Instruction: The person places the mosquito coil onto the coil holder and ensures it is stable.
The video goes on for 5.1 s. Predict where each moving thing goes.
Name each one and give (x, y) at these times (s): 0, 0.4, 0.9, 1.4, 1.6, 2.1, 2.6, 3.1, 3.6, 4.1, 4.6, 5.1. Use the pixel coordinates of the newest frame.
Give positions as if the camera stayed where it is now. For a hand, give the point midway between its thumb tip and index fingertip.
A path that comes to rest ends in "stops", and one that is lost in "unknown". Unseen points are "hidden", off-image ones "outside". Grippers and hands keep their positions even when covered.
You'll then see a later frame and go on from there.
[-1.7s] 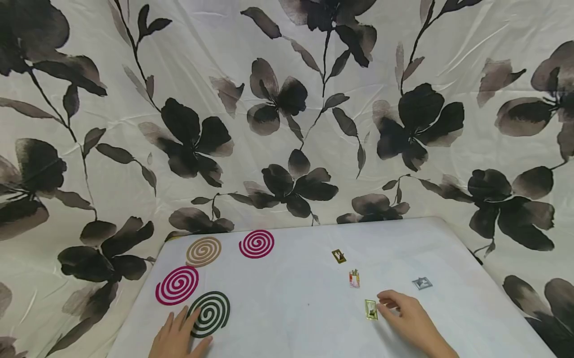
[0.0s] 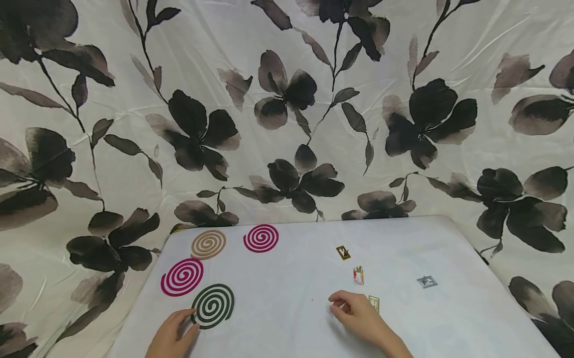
dark green mosquito coil: (213, 306) (213, 306) (213, 306) (213, 306) (213, 306) (213, 306) (213, 306) (213, 306) (213, 305) (212, 307) (218, 305) (226, 302)
left hand: (192, 317) (188, 311) (185, 308) (181, 308) (182, 308) (182, 307) (182, 306) (184, 306) (187, 307) (186, 308) (193, 305) (201, 301)
right hand: (320, 302) (300, 301) (280, 301) (261, 300) (253, 299) (242, 296) (231, 298) (226, 301) (225, 303) (223, 302) (227, 295) (233, 290)

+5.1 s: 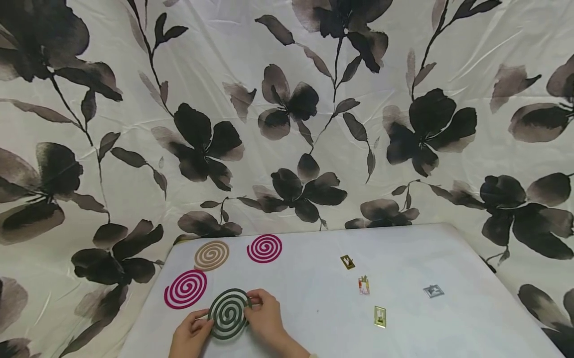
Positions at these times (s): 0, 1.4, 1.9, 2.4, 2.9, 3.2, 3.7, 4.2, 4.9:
dark green mosquito coil: (230, 313) (259, 310) (266, 309) (272, 306) (278, 305) (281, 305) (286, 306) (291, 306) (297, 305)
left hand: (205, 313) (235, 302) (242, 301) (249, 298) (256, 298) (259, 298) (265, 298) (268, 295) (277, 295)
right hand: (238, 301) (266, 295) (273, 294) (279, 293) (286, 290) (288, 291) (294, 292) (299, 293) (299, 294)

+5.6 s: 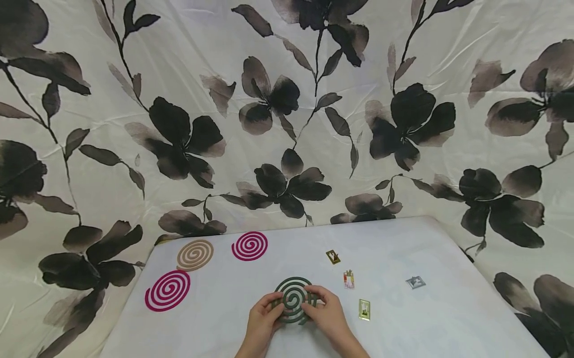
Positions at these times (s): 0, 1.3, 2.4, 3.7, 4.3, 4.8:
dark green mosquito coil: (294, 300) (316, 308) (336, 310) (359, 306) (361, 308) (364, 310)
left hand: (277, 295) (299, 299) (318, 297) (343, 294) (346, 297) (350, 300)
right hand: (294, 294) (312, 303) (328, 299) (353, 297) (355, 296) (356, 301)

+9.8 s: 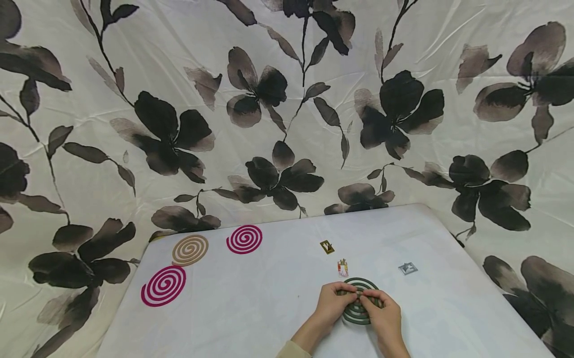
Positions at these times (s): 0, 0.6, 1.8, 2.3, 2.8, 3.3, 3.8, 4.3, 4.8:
left hand: (348, 291) (348, 291) (344, 290) (345, 290) (342, 290) (330, 291) (313, 296) (293, 296) (268, 302)
right hand: (353, 292) (352, 292) (355, 288) (356, 288) (363, 289) (368, 292) (376, 287) (365, 280) (340, 273)

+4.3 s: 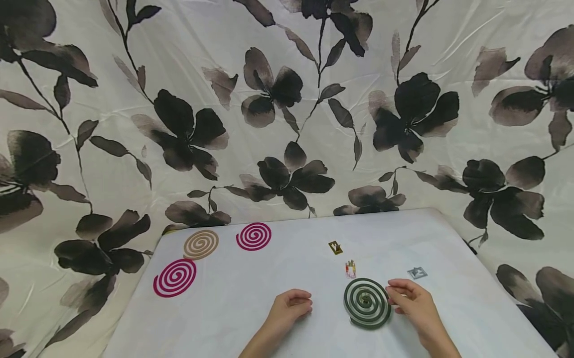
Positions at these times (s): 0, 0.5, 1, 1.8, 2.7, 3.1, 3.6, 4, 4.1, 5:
left hand: (303, 298) (278, 303) (250, 307) (195, 300) (157, 279) (150, 279) (143, 285) (146, 287) (147, 288) (151, 285)
right hand: (377, 283) (351, 276) (326, 275) (312, 273) (320, 259) (335, 250) (347, 250) (347, 259) (346, 261) (345, 265)

